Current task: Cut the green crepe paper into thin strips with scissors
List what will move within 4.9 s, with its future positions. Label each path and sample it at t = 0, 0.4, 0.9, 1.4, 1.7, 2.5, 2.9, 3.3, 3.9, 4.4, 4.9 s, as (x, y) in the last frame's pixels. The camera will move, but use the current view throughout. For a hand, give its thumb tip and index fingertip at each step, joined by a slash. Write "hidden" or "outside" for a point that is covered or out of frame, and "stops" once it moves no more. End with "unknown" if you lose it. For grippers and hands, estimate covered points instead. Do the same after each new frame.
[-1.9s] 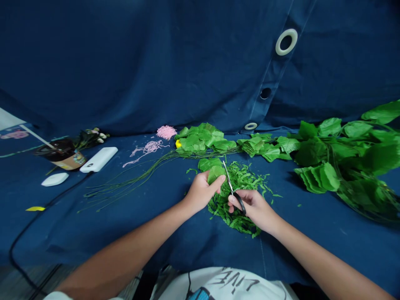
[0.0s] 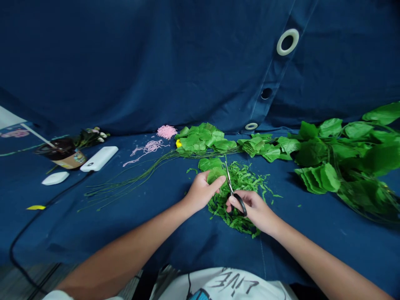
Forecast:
left hand: (224, 177)/(220, 185) (225, 178)/(221, 185) (224, 176)/(218, 181) (226, 179)/(220, 183) (225, 178)/(220, 183) (225, 179)/(221, 184) (224, 177)/(220, 183) (225, 178)/(223, 183) (225, 177)/(223, 182) (225, 178)/(226, 179) (226, 179)/(224, 183)

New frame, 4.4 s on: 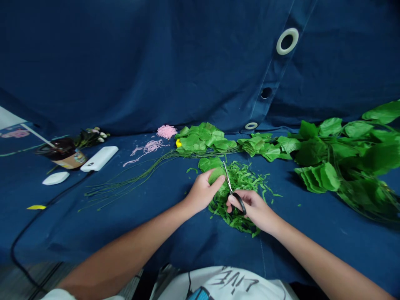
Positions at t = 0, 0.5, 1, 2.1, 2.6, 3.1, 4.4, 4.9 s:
green crepe paper leaf: (217, 174) (217, 175) (218, 176) (221, 182) (221, 184) (221, 184) (221, 187) (222, 189)

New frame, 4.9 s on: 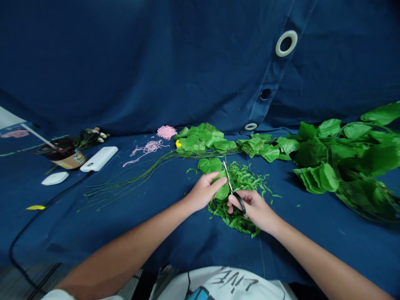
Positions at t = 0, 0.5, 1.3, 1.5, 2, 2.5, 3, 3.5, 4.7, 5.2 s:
left hand: (228, 179)/(228, 182) (226, 177)/(226, 184) (227, 179)/(224, 188) (225, 177)/(224, 185) (224, 177)/(219, 187) stops

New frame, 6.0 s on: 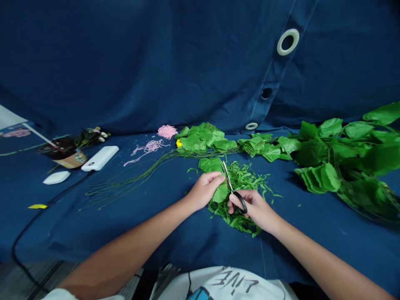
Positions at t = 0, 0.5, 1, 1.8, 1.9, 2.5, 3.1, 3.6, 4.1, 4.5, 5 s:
black-handled scissors: (233, 192) (233, 193) (232, 191) (233, 192) (233, 190) (233, 194) (233, 194) (233, 196) (240, 184) stops
green crepe paper leaf: (220, 193) (219, 193) (219, 191) (220, 192) (219, 192) (220, 190) (219, 191) (219, 191) (218, 184) (213, 183) (213, 184)
left hand: (225, 176)/(222, 187) (226, 177)/(224, 189) (225, 175)/(224, 185) (226, 177)/(225, 188) (225, 176)/(225, 186) (226, 179)/(223, 189) (226, 180)/(226, 188) (225, 181)/(226, 188) (222, 170)/(221, 177) (220, 170)/(221, 177) (223, 178)/(221, 181)
right hand: (230, 199)/(230, 209) (229, 201)/(232, 211) (229, 200)/(228, 208) (229, 199)/(232, 208) (230, 197)/(230, 207) (229, 201)/(231, 210) (233, 199)/(232, 214) (232, 200)/(232, 214) (237, 188)/(234, 200) stops

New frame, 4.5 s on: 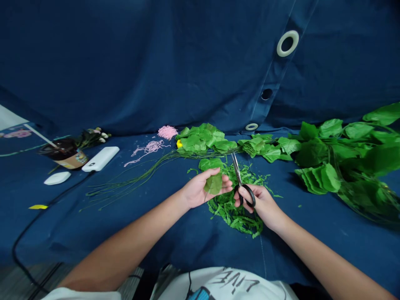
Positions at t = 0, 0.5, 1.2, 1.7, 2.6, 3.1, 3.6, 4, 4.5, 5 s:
black-handled scissors: (241, 184) (240, 184) (236, 187) (237, 187) (241, 182) (238, 184) (233, 191) stops
green crepe paper leaf: (214, 183) (214, 184) (216, 181) (216, 185) (217, 231) (220, 186) (218, 190) stops
left hand: (220, 170)/(222, 178) (224, 178)/(222, 182) (221, 174)/(220, 182) (222, 172)/(225, 183) (230, 235)/(225, 224) (225, 176)/(223, 178) (225, 174)/(223, 180) (224, 176)/(223, 184) stops
right hand: (238, 189)/(235, 200) (237, 187)/(235, 199) (234, 191)/(232, 204) (235, 191)/(232, 204) (238, 186)/(235, 198) (236, 189)/(233, 201) (231, 197)/(228, 207) (230, 200)/(227, 207) (229, 203)/(230, 211) (229, 201)/(233, 211)

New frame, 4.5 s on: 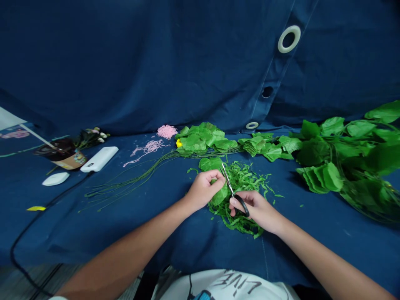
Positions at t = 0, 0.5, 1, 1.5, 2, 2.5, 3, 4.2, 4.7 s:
right hand: (230, 203)/(231, 211) (230, 201)/(234, 211) (233, 202)/(233, 214) (232, 204)/(235, 214) (235, 196)/(233, 209) stops

